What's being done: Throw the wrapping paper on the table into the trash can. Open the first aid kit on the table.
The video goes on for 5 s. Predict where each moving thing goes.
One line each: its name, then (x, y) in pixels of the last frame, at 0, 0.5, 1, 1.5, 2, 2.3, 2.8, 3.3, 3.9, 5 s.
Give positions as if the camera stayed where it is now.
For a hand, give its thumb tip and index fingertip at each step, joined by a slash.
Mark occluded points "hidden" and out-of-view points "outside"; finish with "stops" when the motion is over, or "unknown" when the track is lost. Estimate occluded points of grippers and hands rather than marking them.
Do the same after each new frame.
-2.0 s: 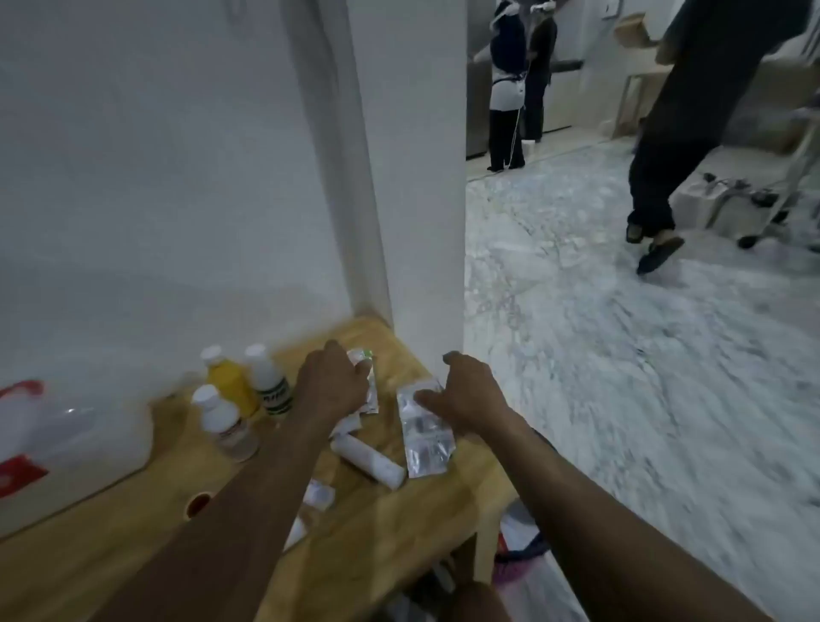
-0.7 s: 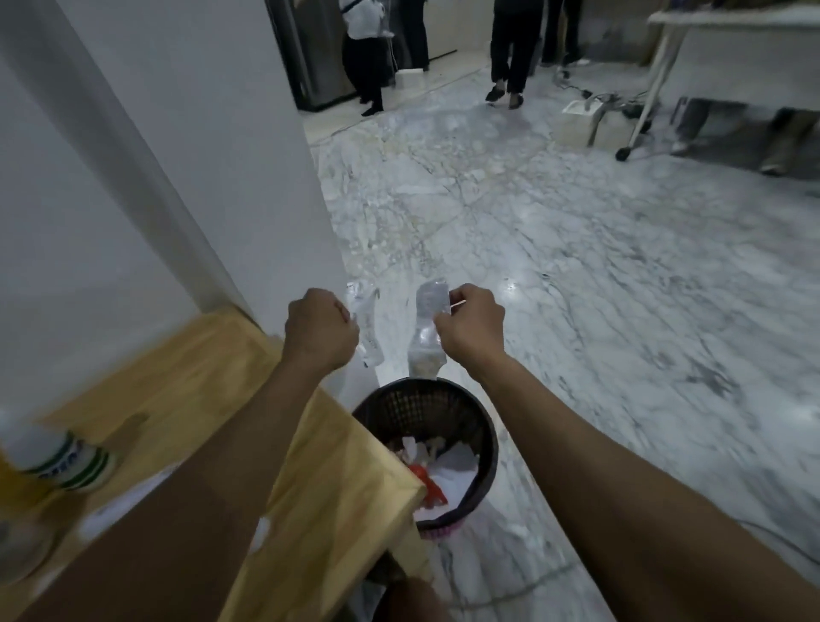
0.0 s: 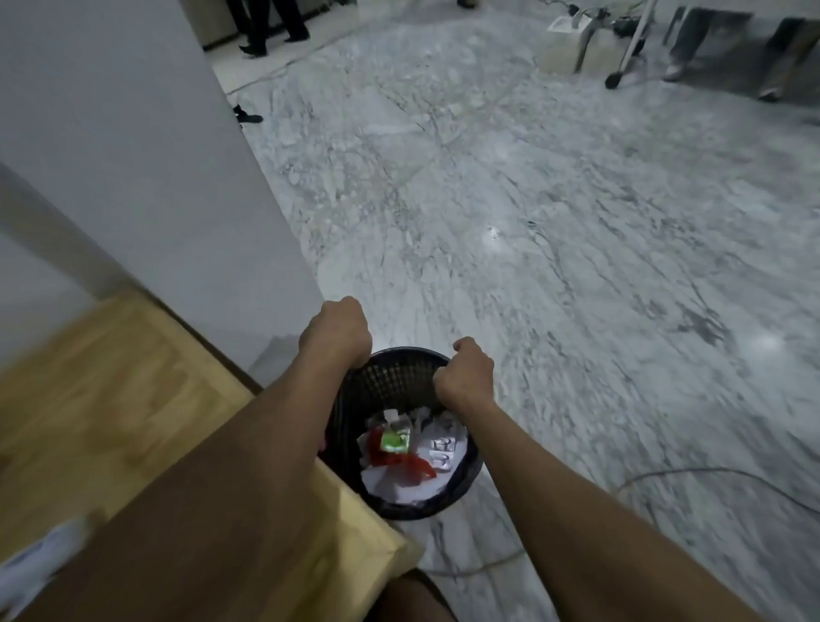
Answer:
left hand: (354, 347)/(350, 329) (316, 323)/(306, 301) unknown
right hand: (450, 374)/(458, 350) (418, 347)/(428, 319) outside unknown

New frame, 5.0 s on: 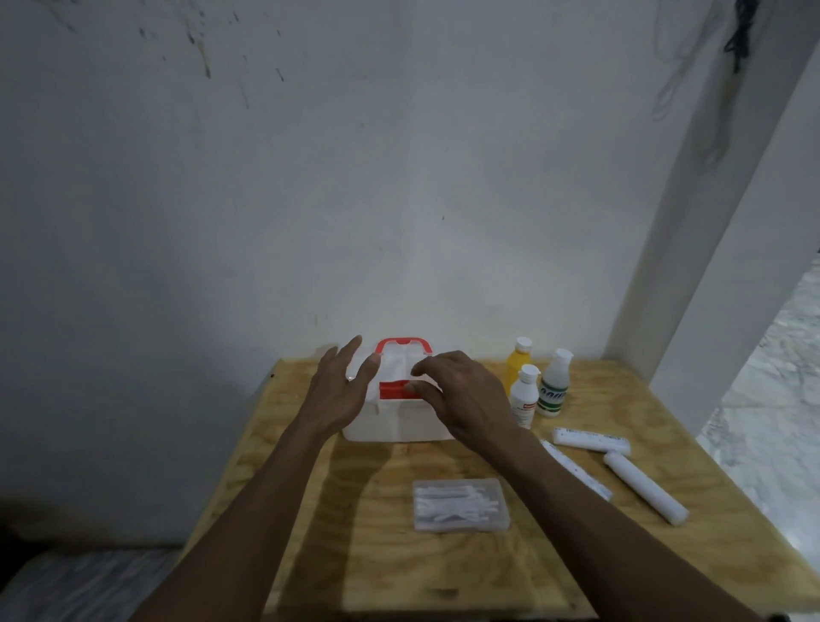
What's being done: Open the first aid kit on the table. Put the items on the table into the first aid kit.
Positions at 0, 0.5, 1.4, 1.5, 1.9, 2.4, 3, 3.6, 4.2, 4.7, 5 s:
clear box of cotton swabs: (460, 504) (460, 504) (460, 504) (460, 504) (460, 504) (460, 504) (460, 504) (460, 504) (460, 504) (454, 498) (455, 356)
left hand: (376, 356)/(358, 335) (379, 355)/(359, 333) (351, 361)/(339, 354) (349, 359)/(338, 355) (332, 352)/(348, 361) (358, 340)/(345, 338) (362, 348)/(346, 340) (359, 347)/(345, 342) (374, 354)/(341, 347) stops
right hand: (409, 380)/(416, 374) (425, 401)/(420, 380) (425, 400)/(421, 377) (423, 393)/(421, 379) (420, 353)/(420, 343) (416, 251)/(420, 247) (412, 243)/(427, 235) (436, 250)/(448, 235) (442, 477)/(440, 441) (442, 521)/(438, 469) (431, 365)/(452, 324)

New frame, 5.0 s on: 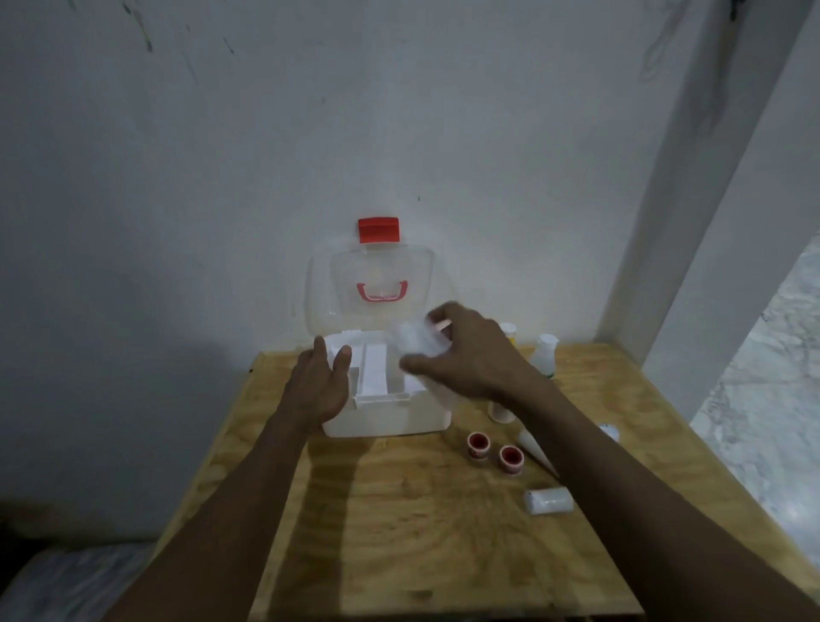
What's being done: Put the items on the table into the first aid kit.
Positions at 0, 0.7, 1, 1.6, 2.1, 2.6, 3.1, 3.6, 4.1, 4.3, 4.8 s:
clear box of cotton swabs: (423, 349) (409, 373) (410, 381) hidden hidden hidden hidden hidden hidden hidden hidden
red and white tape roll: (478, 445) (478, 445) (478, 445) (478, 445) (478, 445) (478, 445) (478, 445) (483, 444) (467, 452) (412, 405) (328, 342)
red and white tape roll: (511, 458) (511, 458) (511, 458) (511, 458) (511, 458) (511, 458) (511, 458) (511, 458) (508, 444) (464, 387) (348, 336)
left hand: (345, 348)/(318, 336) (345, 349)/(320, 335) (343, 350)/(320, 336) (343, 349)/(320, 334) (343, 348)/(320, 332) (343, 351)/(320, 339) (359, 345)/(342, 332) (489, 453)/(493, 443) (472, 468)/(481, 458) (419, 414)/(420, 410) (334, 343)/(329, 340)
right hand: (398, 359)/(424, 314) (413, 367)/(419, 370) (419, 377)/(426, 373) (410, 359)/(403, 375) (398, 356)/(393, 380) (415, 345)/(417, 354) (507, 412)/(505, 404) (505, 457)/(511, 468) (498, 448)/(505, 453) (455, 390)/(461, 389) (341, 339)/(344, 330)

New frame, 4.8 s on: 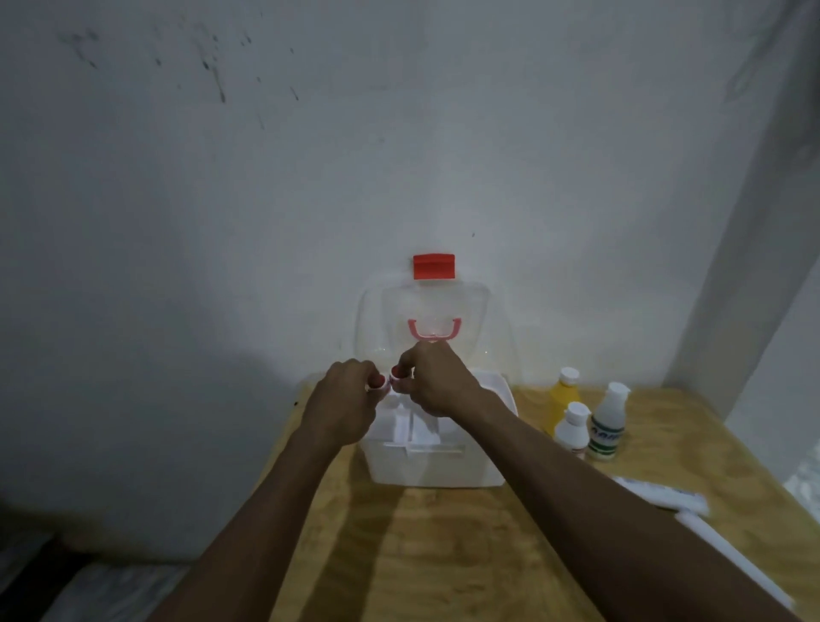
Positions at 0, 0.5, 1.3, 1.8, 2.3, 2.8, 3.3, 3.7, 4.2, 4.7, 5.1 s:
red and white tape roll: (378, 382) (383, 399) stops
red and white tape roll: (398, 376) (399, 393) stops
short white bandage roll: (617, 581) (617, 581) (617, 581) (617, 581) (595, 572) (395, 417) (390, 416) (389, 419) (389, 423) stops
long wrapped gauze roll with print: outside outside outside outside (734, 602) (495, 436) (422, 418) (422, 420) (430, 411) stops
long plain white gauze roll: (734, 558) (734, 558) (734, 558) (734, 558) (734, 558) (734, 558) (734, 558) (734, 558) (734, 558) (734, 558) (714, 558)
left hand: (384, 384)/(379, 380) (386, 394)/(383, 390) (397, 401)/(388, 392) (638, 577)/(619, 532) (634, 589)/(617, 586) (406, 425)/(397, 412) (400, 411)/(385, 398) (394, 407)/(379, 406) (423, 397)/(402, 391) (663, 497)/(652, 458) (647, 509)/(650, 495)
right hand: (392, 380)/(394, 370) (393, 394)/(396, 385) (437, 386)/(436, 366) (670, 505)/(659, 493) (619, 511)/(633, 526) (476, 418)/(485, 386) (414, 399)/(430, 394) (420, 406)/(428, 400) (467, 399)/(466, 385) (730, 493)/(721, 475) (695, 522)/(713, 511)

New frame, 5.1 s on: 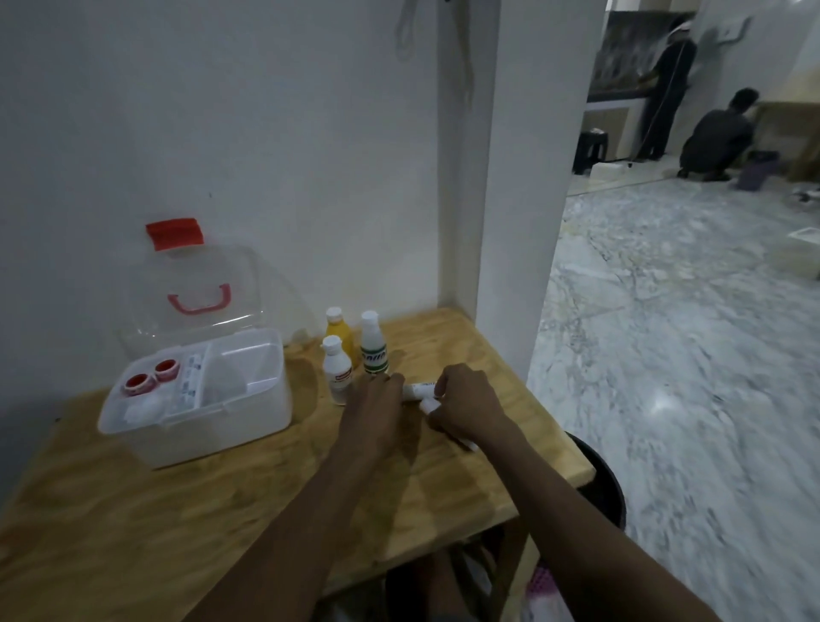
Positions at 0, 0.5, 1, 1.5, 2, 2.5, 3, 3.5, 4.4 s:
long wrapped gauze roll with print: (414, 391) (381, 414) (178, 367) (208, 371) (206, 389) (204, 389) (206, 389) (208, 388) hidden
long plain white gauze roll: (446, 423) (441, 416) (251, 349) (241, 372) (235, 388) (238, 387) (239, 388) (240, 385) hidden
left hand: (399, 404)/(402, 393) (362, 422)/(366, 401) (176, 354)/(166, 332) (207, 377)/(209, 359) (201, 388)/(214, 368) (199, 394)/(214, 367) (203, 397)/(218, 365) (201, 393)/(216, 360) (295, 335)/(287, 305)
right hand: (426, 402)/(442, 389) (412, 398)/(421, 370) (231, 332)/(230, 302) (228, 362)/(221, 350) (227, 388)/(220, 360) (230, 388)/(220, 354) (240, 386)/(224, 353) (239, 381)/(224, 349) (357, 297)/(353, 273)

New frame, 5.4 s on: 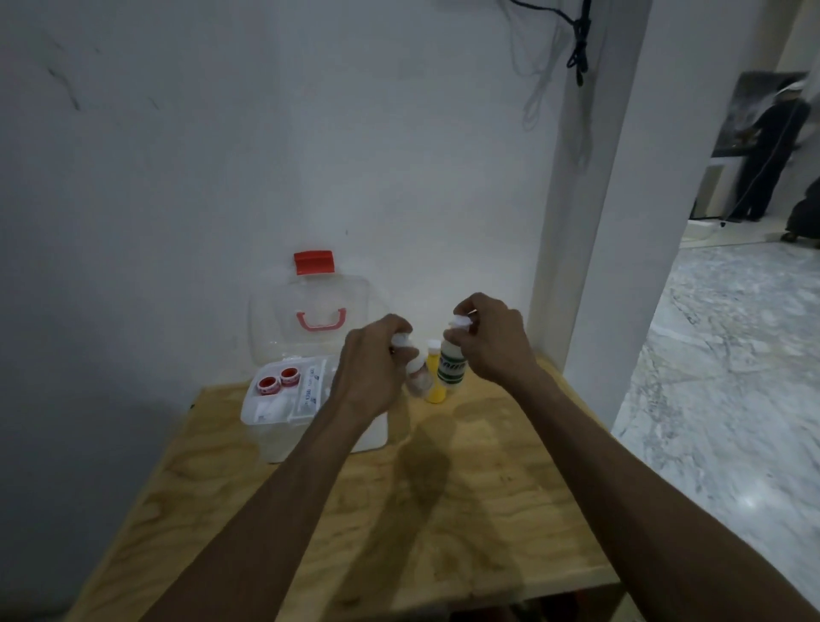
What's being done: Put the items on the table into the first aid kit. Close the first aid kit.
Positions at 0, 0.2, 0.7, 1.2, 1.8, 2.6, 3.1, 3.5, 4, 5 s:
white bottle with red label: (413, 365) (350, 328) (339, 359) (338, 382) stops
white bottle with green label: (454, 351) (406, 329) (367, 364) (370, 389) stops
yellow bottle with white cap: (434, 376) (434, 376) (434, 376) (434, 376) (434, 376) (415, 347) (345, 351) (354, 375) stops
left hand: (408, 345)/(408, 326) (345, 308)/(343, 291) (342, 348)/(342, 334) (345, 374)/(347, 362) (344, 363)/(341, 354) (296, 377)/(280, 366) (291, 379)/(283, 370) (291, 379)/(283, 370) (292, 378)/(284, 372) (281, 279)/(251, 286)
right hand: (449, 328)/(459, 317) (403, 306)/(415, 291) (360, 347)/(368, 336) (359, 382)/(364, 363) (381, 362)/(373, 341) (424, 320)/(420, 313) (344, 326)/(346, 310) (353, 368)/(352, 351) (347, 364)/(351, 344) (338, 281)/(366, 266)

